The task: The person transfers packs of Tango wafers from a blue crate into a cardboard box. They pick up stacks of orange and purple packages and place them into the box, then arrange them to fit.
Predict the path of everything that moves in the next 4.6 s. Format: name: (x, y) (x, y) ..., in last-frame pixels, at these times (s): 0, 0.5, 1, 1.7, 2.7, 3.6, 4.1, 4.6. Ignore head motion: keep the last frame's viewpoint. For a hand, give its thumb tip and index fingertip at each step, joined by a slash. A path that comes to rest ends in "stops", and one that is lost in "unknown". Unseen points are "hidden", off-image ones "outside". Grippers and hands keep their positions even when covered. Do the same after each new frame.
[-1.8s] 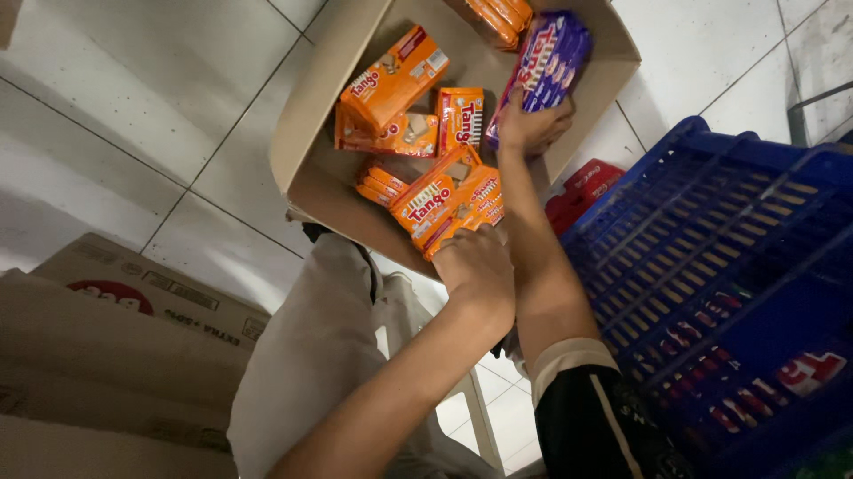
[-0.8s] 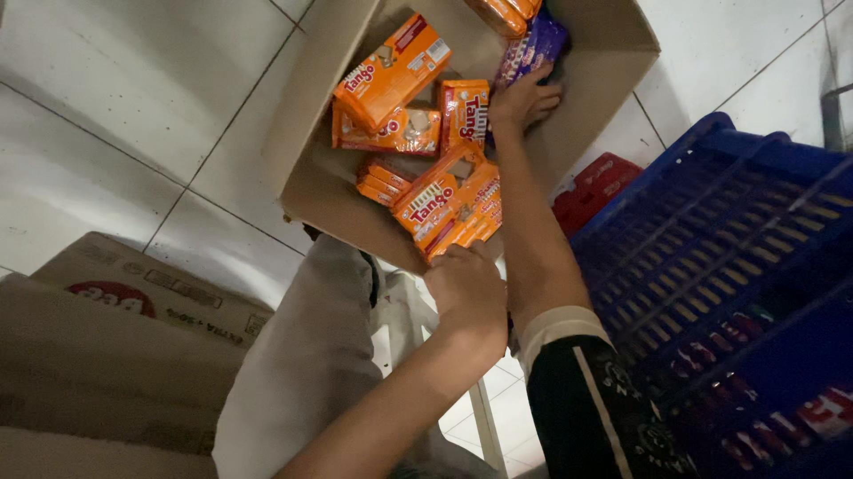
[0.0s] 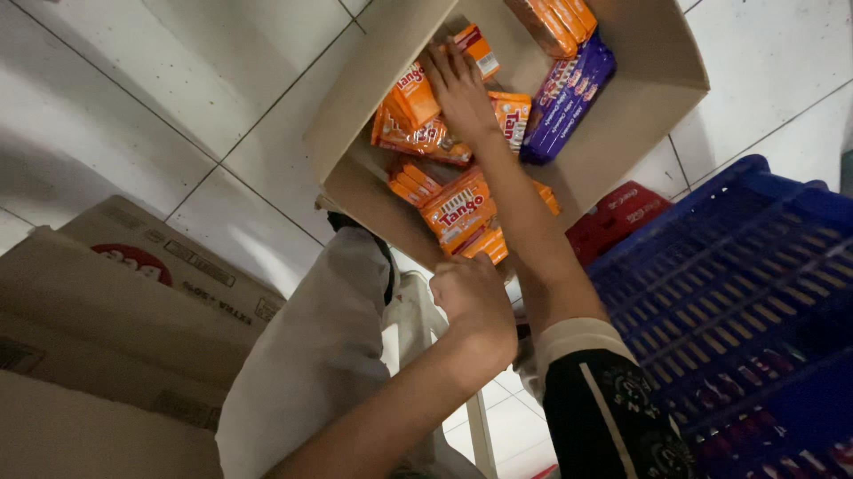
open cardboard box: (504, 130) (485, 132) stops
stack of orange Tango wafer packs: (440, 76) (481, 115) (539, 215) (537, 270) (522, 199) (525, 39) (541, 41) hidden
left hand: (473, 305)/(475, 289) (481, 192)/(419, 118) (504, 198)/(463, 153) (521, 336)/(493, 291) (488, 257)/(496, 201) (481, 176)/(497, 145) (496, 175)/(489, 132) (479, 178)/(492, 143)
right hand: (443, 117)/(423, 57) (453, 153)/(501, 106) (553, 308)/(551, 216) (574, 289)/(555, 247) (494, 266)/(560, 186) (501, 60)/(533, 14) (519, 24)/(534, 2) unknown

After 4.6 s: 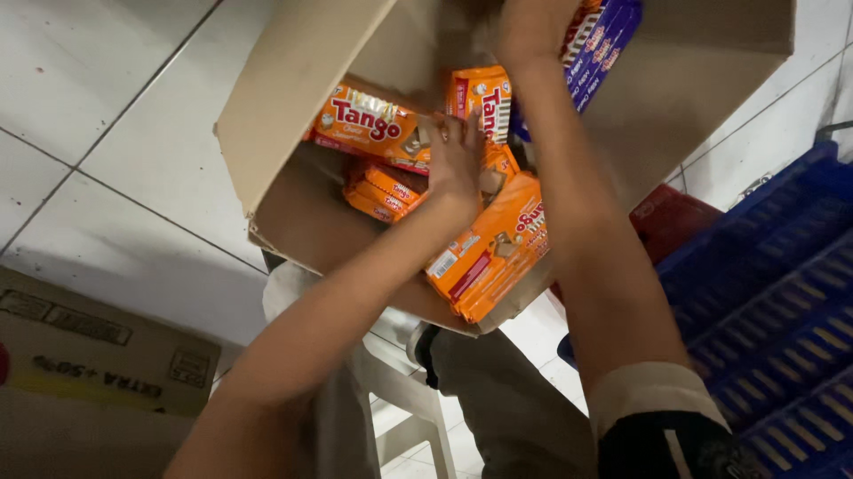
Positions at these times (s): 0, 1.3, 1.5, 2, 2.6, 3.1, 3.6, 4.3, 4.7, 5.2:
stack of orange Tango wafer packs: hidden (471, 59) (465, 48) (471, 43) (479, 41) (464, 53) stops
stack of orange Tango wafer packs: (493, 249) (493, 249) (493, 249) (493, 249) (493, 249) (515, 197) (518, 194) (533, 99) (513, 88) (545, 72)
stack of orange Tango wafer packs: (373, 126) (360, 142) stops
left hand: (469, 178)/(483, 133) (485, 154)/(459, 86) (466, 153)/(457, 104) (458, 182)/(459, 129) (458, 178)/(455, 127) (475, 180)/(464, 148) (473, 182)/(464, 161) (529, 72)/(532, 67) (507, 55)/(489, 49) (495, 55)/(491, 68)

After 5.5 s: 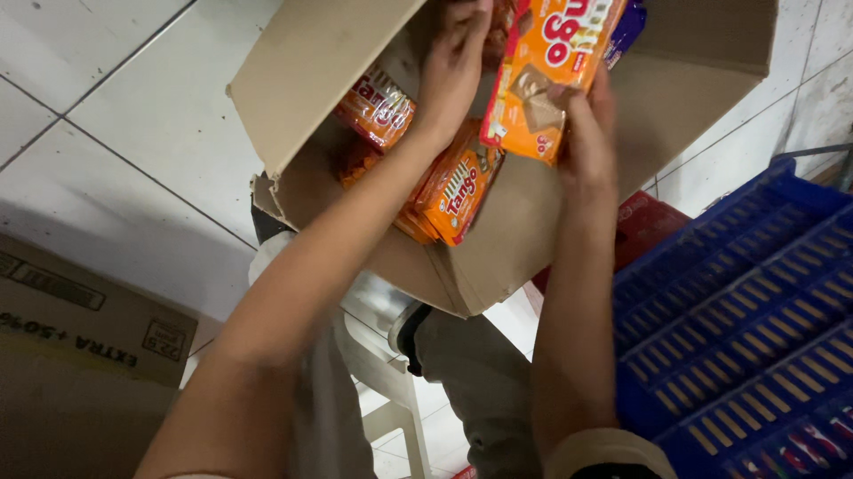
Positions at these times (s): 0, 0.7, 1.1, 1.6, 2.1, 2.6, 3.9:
stack of purple Tango wafer packs: (626, 32) (626, 32) (626, 32) (626, 32) (583, 65) stops
stack of orange Tango wafer packs: (553, 67) (529, 42) (463, 53) (466, 42) (465, 59) stops
left hand: (486, 15)/(493, 26) (497, 146)/(473, 133) (470, 216)/(447, 143) (472, 219)/(447, 178) (459, 216)/(468, 154) (463, 222)/(467, 152) (469, 160)/(459, 124)
right hand: (547, 95)/(567, 59) (522, 103)/(564, 28) (453, 94)/(480, 29) (452, 80)/(474, 19) (504, 64)/(546, 32) (537, 77)/(587, 64) (491, 152)/(472, 173)

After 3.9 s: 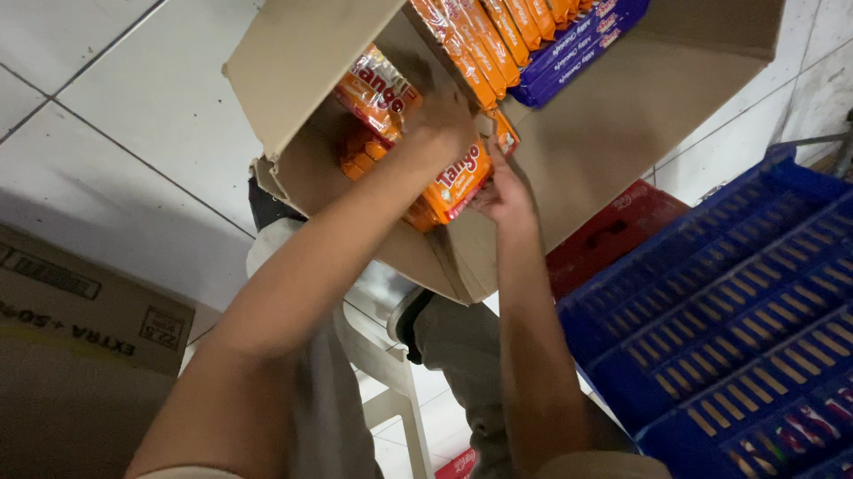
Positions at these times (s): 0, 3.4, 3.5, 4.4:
stack of orange Tango wafer packs: (461, 170) (558, 53) (551, 64) hidden
stack of orange Tango wafer packs: (373, 162) (373, 162) (373, 162) (396, 210)
left hand: (468, 147)/(458, 110) (531, 31)/(499, 24) (537, 50)/(513, 28) (532, 40)/(485, 16)
right hand: (491, 139)/(470, 160) (521, 109)/(532, 97) (638, 135)/(620, 85) (431, 78)/(481, 40)

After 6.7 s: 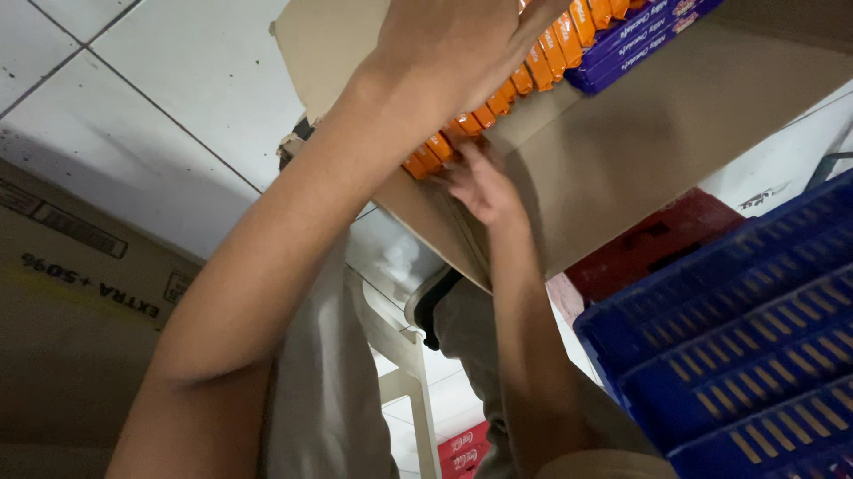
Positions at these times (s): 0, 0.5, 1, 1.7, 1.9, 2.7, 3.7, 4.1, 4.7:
stack of orange Tango wafer packs: (433, 150) (426, 152) (387, 112) hidden hidden hidden hidden hidden hidden
stack of orange Tango wafer packs: hidden hidden hidden outside outside outside outside outside (473, 56)
right hand: (455, 144)/(467, 140) (518, 106)/(481, 105) (485, 172)/(476, 161) outside outside outside outside outside outside

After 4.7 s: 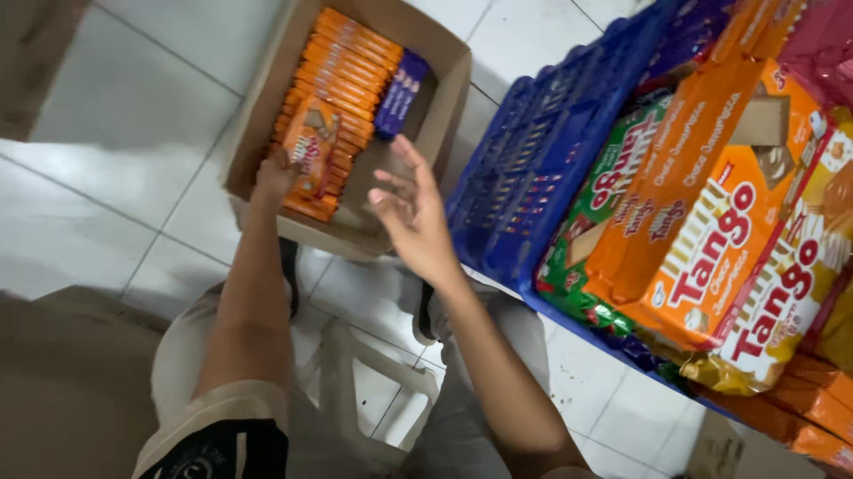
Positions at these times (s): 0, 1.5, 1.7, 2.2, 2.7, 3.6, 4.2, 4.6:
stack of orange Tango wafer packs: (311, 146) (295, 164) (295, 164) (295, 164) hidden hidden hidden hidden
stack of orange Tango wafer packs: (706, 206) (721, 201) (735, 215) (425, 246) (329, 172) (298, 163) (340, 187) (352, 217)
left hand: (307, 167)/(297, 169) (371, 157)/(375, 163) (355, 148)/(366, 152) (280, 181)/(380, 174) (341, 162)/(306, 151) (302, 161)/(284, 154) (379, 236)/(371, 202) (367, 291)/(362, 269)
right hand: (375, 202)/(403, 146) (630, 267)/(732, 206) (711, 288)/(819, 245) (466, 347)/(520, 295) (332, 254)/(334, 202) (394, 238)/(398, 200) outside outside

